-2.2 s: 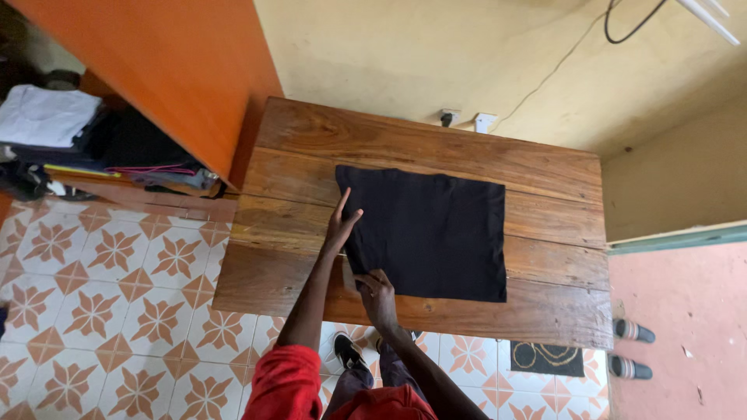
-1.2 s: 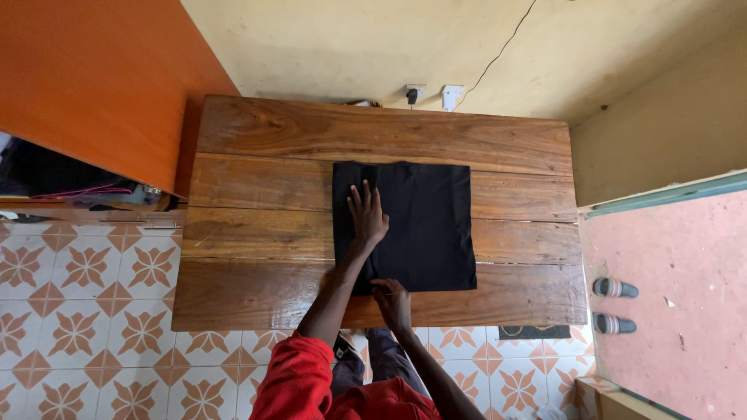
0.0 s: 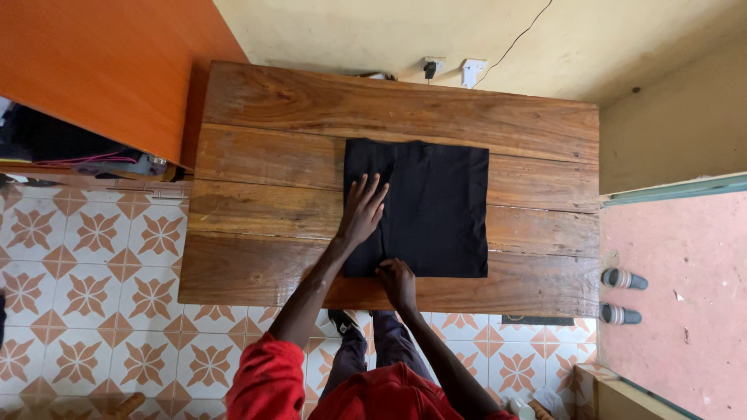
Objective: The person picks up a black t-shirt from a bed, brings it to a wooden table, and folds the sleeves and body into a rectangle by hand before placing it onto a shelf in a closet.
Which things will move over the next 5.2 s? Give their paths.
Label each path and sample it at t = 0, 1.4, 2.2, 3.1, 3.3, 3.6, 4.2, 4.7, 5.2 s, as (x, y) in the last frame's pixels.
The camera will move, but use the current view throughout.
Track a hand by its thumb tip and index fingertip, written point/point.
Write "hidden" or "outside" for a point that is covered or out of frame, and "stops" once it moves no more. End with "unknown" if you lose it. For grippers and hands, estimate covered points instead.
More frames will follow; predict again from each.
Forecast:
black t-shirt: (416, 210) (418, 210) (402, 205) (395, 208) (388, 203) stops
left hand: (384, 205)/(386, 184) (400, 171)/(389, 146) (471, 184)/(460, 163) (455, 180)/(447, 153) (434, 177)/(416, 151) (415, 182)/(393, 144) (413, 183)/(392, 140) (409, 180)/(393, 142) (406, 182)/(393, 144)
right hand: (378, 268)/(384, 265) (354, 260)/(362, 260) (469, 262)/(484, 264) (439, 265)/(441, 250) (422, 269)/(424, 251) (402, 273)/(401, 254) (392, 266)/(393, 256) (393, 270)/(390, 259) (394, 274)/(392, 263)

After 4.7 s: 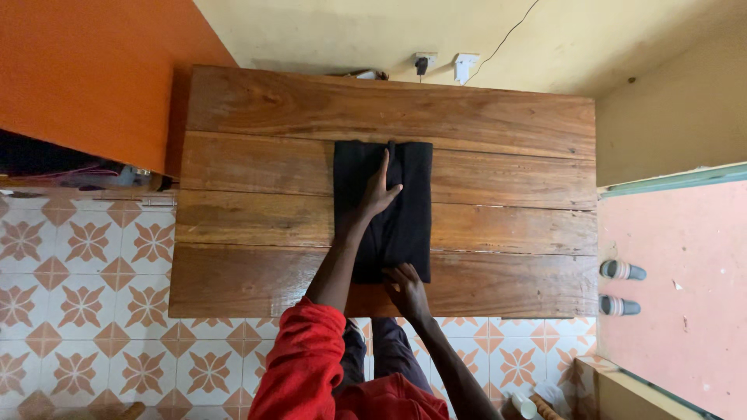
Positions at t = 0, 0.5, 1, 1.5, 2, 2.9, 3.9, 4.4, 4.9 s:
left hand: (402, 187)/(384, 149) (400, 189)/(385, 152) (400, 180)/(386, 148) (390, 175)/(385, 148) (434, 181)/(431, 151) (430, 178)/(429, 148) (386, 267)/(383, 240) (335, 291)/(342, 277) (345, 288)/(347, 278)
right hand: (388, 282)/(385, 270) (389, 285)/(387, 274) (387, 282)/(387, 274) (415, 235)/(421, 219) (400, 229)/(412, 209) (399, 245)/(415, 225) (399, 249)/(415, 229) (437, 284)/(428, 273) (436, 284)/(429, 273)

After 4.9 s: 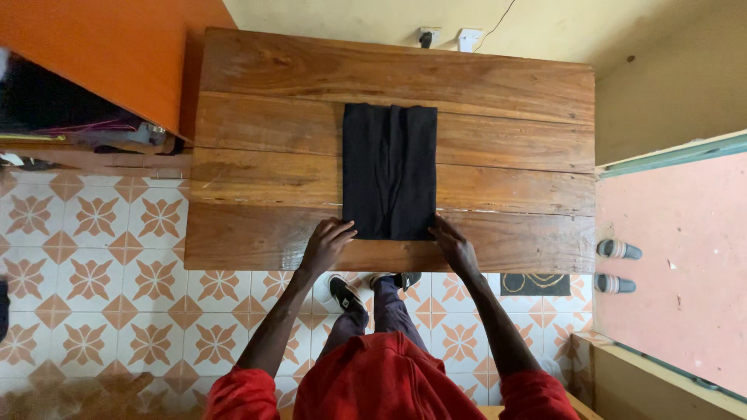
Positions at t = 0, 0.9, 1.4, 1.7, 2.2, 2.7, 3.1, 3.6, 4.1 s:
black t-shirt: (390, 173) (389, 176) (384, 198) (383, 182) (388, 161) stops
left hand: (351, 242)/(353, 232) (341, 234)/(348, 228) (343, 249)/(348, 243) (336, 192)/(339, 185) (344, 141)/(334, 131) (341, 136)/(334, 135) (341, 133)/(335, 136) (387, 158)/(379, 140) (383, 163)/(376, 136)
right hand: (438, 240)/(431, 229) (441, 239)/(435, 231) (441, 250)/(440, 229) (438, 195)/(436, 188) (431, 136)/(436, 128) (434, 139)/(436, 131) (432, 135)/(436, 129) (434, 135)/(445, 130) (391, 156)/(400, 131)

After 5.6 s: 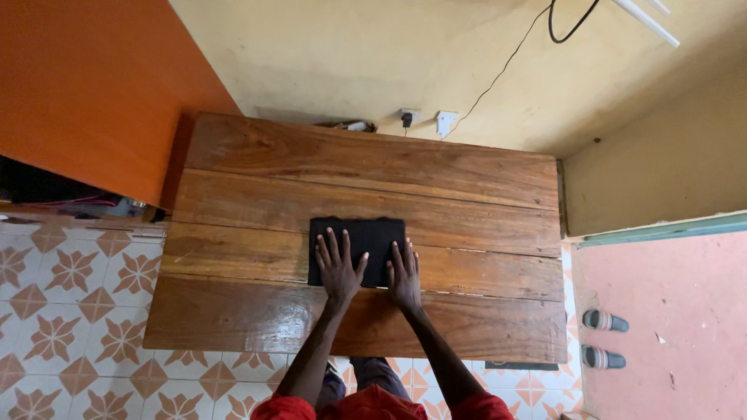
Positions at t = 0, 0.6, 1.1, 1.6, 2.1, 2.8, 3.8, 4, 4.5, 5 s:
black t-shirt: (357, 251) (355, 251) (349, 240) (247, 285) (95, 355) outside outside outside outside outside
left hand: (367, 253)/(343, 230) (391, 251)/(354, 230) (343, 228)/(364, 219) (212, 303)/(239, 280) (105, 376)/(95, 348) (7, 354)/outside outside outside outside outside
right hand: (390, 262)/(396, 243) (390, 261)/(399, 256) (360, 254)/(355, 252) (293, 265)/(301, 247) (72, 313)/(145, 259) outside outside outside outside outside

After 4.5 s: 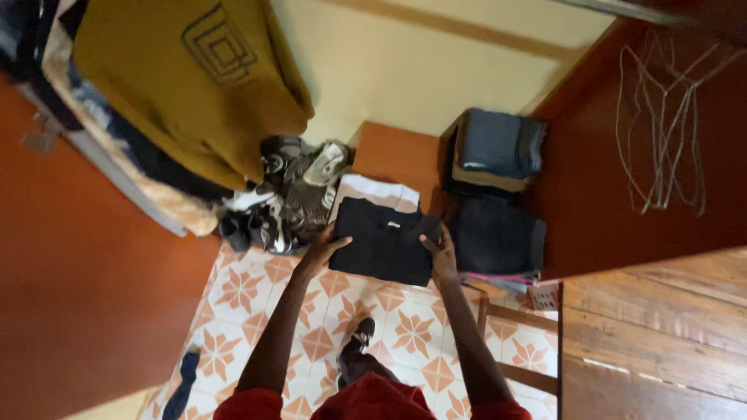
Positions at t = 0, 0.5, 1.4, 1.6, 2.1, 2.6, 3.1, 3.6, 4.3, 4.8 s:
black t-shirt: (383, 241) (382, 227) (392, 242) (393, 242) (390, 247) (387, 245) (390, 245) (396, 243) (407, 232) (406, 233)
stack of folded shirts: (377, 194) hidden hidden hidden hidden hidden hidden hidden (402, 236) (399, 258)
left hand: (349, 240)/(349, 223) (355, 216)/(352, 202) (390, 232)/(402, 222) (392, 233)/(406, 231) (386, 241)/(397, 238) (385, 233)/(390, 226) (382, 246)/(378, 221) (351, 239)/(341, 224) (346, 243)/(365, 238) (359, 253)/(372, 251)
right hand: (421, 239)/(433, 220) (414, 222)/(427, 207) (412, 237)/(407, 230) (410, 238)/(410, 233) (413, 244)/(410, 233) (405, 232)/(409, 224) (410, 247)/(421, 235) (441, 259)/(454, 250) (444, 273)/(430, 261) (440, 267)/(421, 267)

